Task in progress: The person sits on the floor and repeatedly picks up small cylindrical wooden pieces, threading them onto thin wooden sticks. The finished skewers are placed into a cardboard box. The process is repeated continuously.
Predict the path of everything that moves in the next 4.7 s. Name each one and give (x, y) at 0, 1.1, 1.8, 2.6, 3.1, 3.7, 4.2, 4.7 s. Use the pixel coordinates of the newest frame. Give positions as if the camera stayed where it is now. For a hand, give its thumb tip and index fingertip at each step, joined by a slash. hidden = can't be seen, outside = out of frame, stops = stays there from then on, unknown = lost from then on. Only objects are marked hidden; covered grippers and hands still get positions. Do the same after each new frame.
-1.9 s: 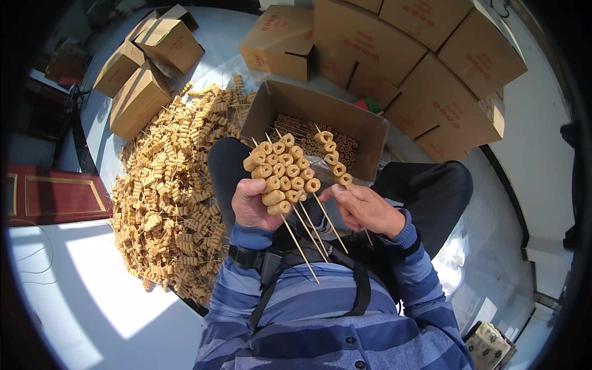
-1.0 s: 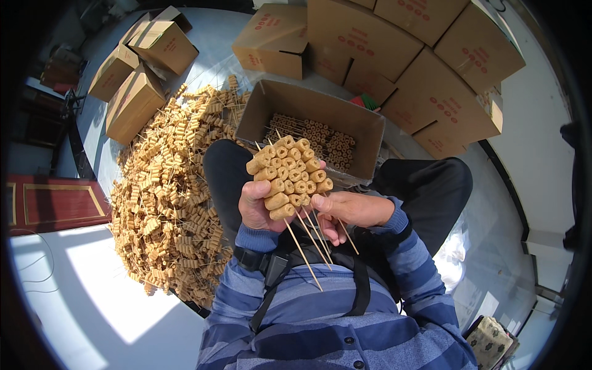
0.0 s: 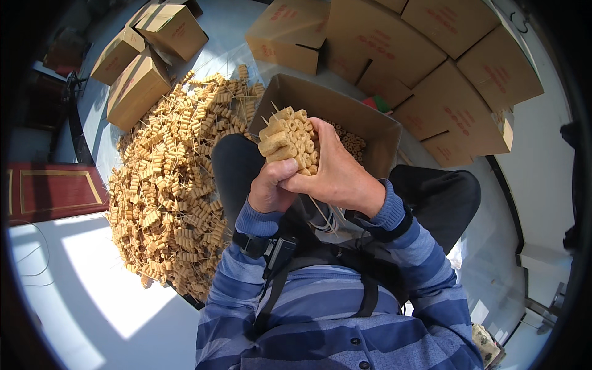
left hand: (290, 163)/(302, 124) (206, 190)/(199, 179) (206, 195)/(201, 182) (212, 194)/(208, 179) (210, 198)/(209, 187) (189, 220)/(193, 224) (195, 221)/(203, 222) (244, 250)/(248, 252)
right hand: (288, 180)/(310, 119) (289, 159)/(293, 131) (282, 155)/(292, 130) (286, 138)/(285, 127) (300, 123)/(300, 119) (350, 139)/(345, 139) (357, 150)/(353, 149) (341, 153)/(336, 151)

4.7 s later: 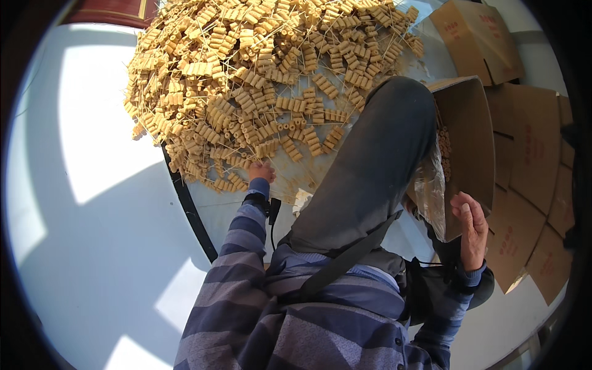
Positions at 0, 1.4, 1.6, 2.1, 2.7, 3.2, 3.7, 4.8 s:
bunch of ring skewers: hidden (409, 156) (478, 174) (473, 185) (459, 177) (453, 167) (438, 158) (464, 226)
left hand: (268, 160)/(270, 165) (326, 222)/(331, 213) (257, 166)/(244, 144) (255, 159)/(251, 151) (273, 147)/(275, 147) (268, 146)/(272, 147) (399, 221)/(404, 225) (466, 216)/(468, 190)
right hand: (466, 206)/(460, 194) (349, 202)/(336, 196) (424, 199)/(400, 191) (428, 212)/(407, 203) (421, 211)/(400, 203) (419, 207)/(391, 199) (419, 227)/(385, 201) (442, 250)/(421, 244)

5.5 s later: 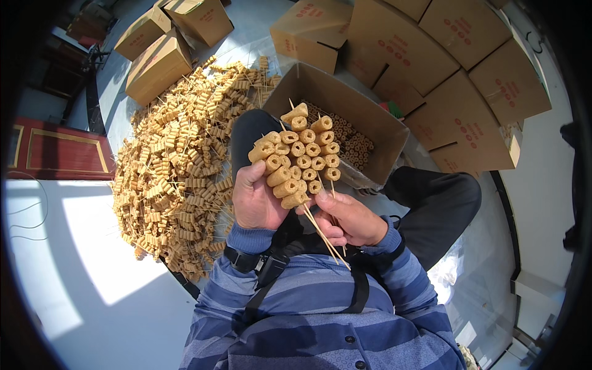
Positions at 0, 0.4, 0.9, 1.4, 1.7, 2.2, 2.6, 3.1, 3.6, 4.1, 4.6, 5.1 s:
bunch of ring skewers: (298, 159) (291, 167) (281, 169) (279, 175) (278, 174) (278, 169) (278, 164) (279, 146) (273, 137) (275, 110) (307, 96) (308, 103)
open cardboard packing box: (339, 127) (339, 127) (339, 127) (339, 127) (339, 127) (339, 127) (339, 127) (339, 127) (339, 127) (339, 127) (339, 127) (325, 119)
left hand: (249, 164)/(287, 141) (253, 166)/(285, 143) (243, 165)/(268, 131) (239, 169)/(273, 139) (233, 169)/(276, 142) (238, 166)/(277, 143) (240, 156)/(288, 137) (263, 157)/(272, 120) (256, 150)/(257, 111) (247, 117)/(262, 98) (265, 116)/(259, 100) (308, 153)/(306, 136)
right hand: (320, 189)/(298, 211) (313, 198)/(296, 213) (315, 201)/(298, 219) (313, 204)/(299, 218) (321, 189)/(308, 204) (313, 194)/(293, 223) (306, 188)/(290, 216) (270, 190)/(304, 128) (266, 174)/(293, 122) (268, 142)/(292, 105) (311, 123)/(325, 84) (312, 127)/(319, 92)

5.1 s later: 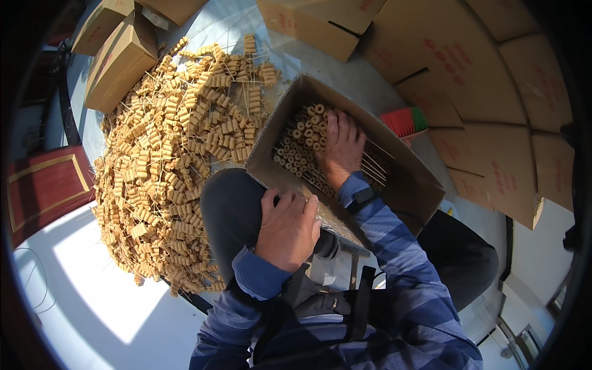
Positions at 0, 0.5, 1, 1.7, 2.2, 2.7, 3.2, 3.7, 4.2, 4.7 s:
left hand: (317, 224)/(314, 198) (317, 231)/(313, 203) (318, 228)/(314, 202) (318, 227)/(315, 200) (318, 226)/(314, 201) (318, 224)/(316, 200) (318, 244)/(316, 214) (198, 277)/(200, 273) (219, 221)/(225, 230) (224, 223)/(231, 230)
right hand: (318, 150)/(332, 110) (313, 147)/(323, 111) (313, 142)/(321, 109) (309, 144)/(320, 113) (325, 145)/(325, 137) (336, 156)/(334, 156) (334, 152)/(331, 147) (391, 192)/(380, 179) (391, 260)/(380, 247) (390, 255)/(380, 245)

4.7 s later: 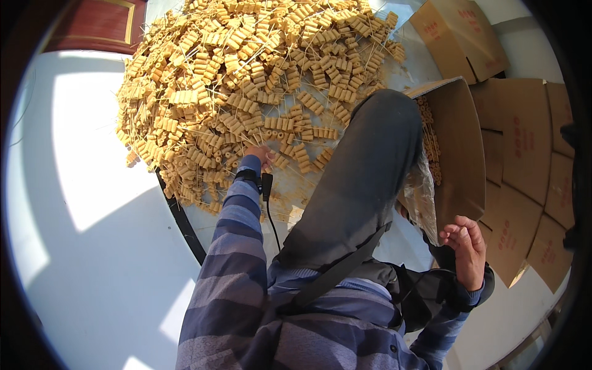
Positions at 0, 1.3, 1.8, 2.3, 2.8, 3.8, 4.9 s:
bunch of ring skewers: hidden (492, 185) (460, 184) (467, 185) (481, 216) (461, 225) (454, 241)
left hand: (266, 145)/(270, 155) (282, 133)/(288, 139) (302, 125)/(305, 132) (298, 146)/(297, 160) (419, 273)/(409, 276) (463, 202)/(473, 183) (447, 236)/(466, 210)
right hand: (465, 229)/(457, 221) (468, 217)/(450, 220) (442, 220)/(424, 230) (439, 210)/(421, 212) (456, 249)/(436, 243) (431, 269)/(411, 261) (437, 265)/(422, 287)

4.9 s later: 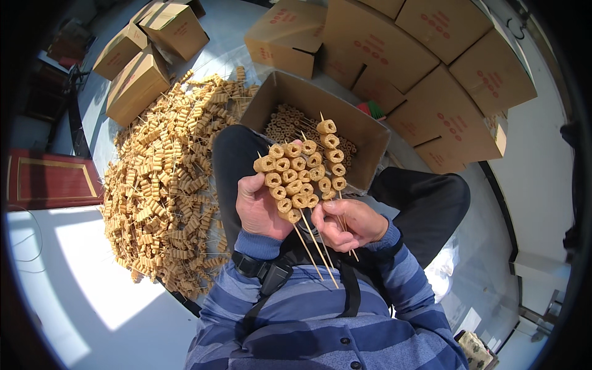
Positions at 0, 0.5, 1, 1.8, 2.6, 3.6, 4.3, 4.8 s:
bunch of ring skewers: (301, 173) (297, 181) (289, 178) (290, 165) (336, 129) (328, 173) (341, 163) hidden
left hand: (258, 174)/(294, 146) (259, 180)/(305, 156) (252, 176)/(293, 152) (279, 167)/(302, 145) (320, 147)/(344, 106) (327, 181)/(340, 168) (342, 136)/(339, 125) (173, 231)/(170, 228)
right hand: (324, 203)/(319, 228) (317, 211)/(319, 238) (319, 208)/(314, 231) (283, 204)/(308, 144) (458, 151)/(441, 140) (428, 153)/(421, 144) (410, 152)/(406, 147) (393, 146)/(382, 141)

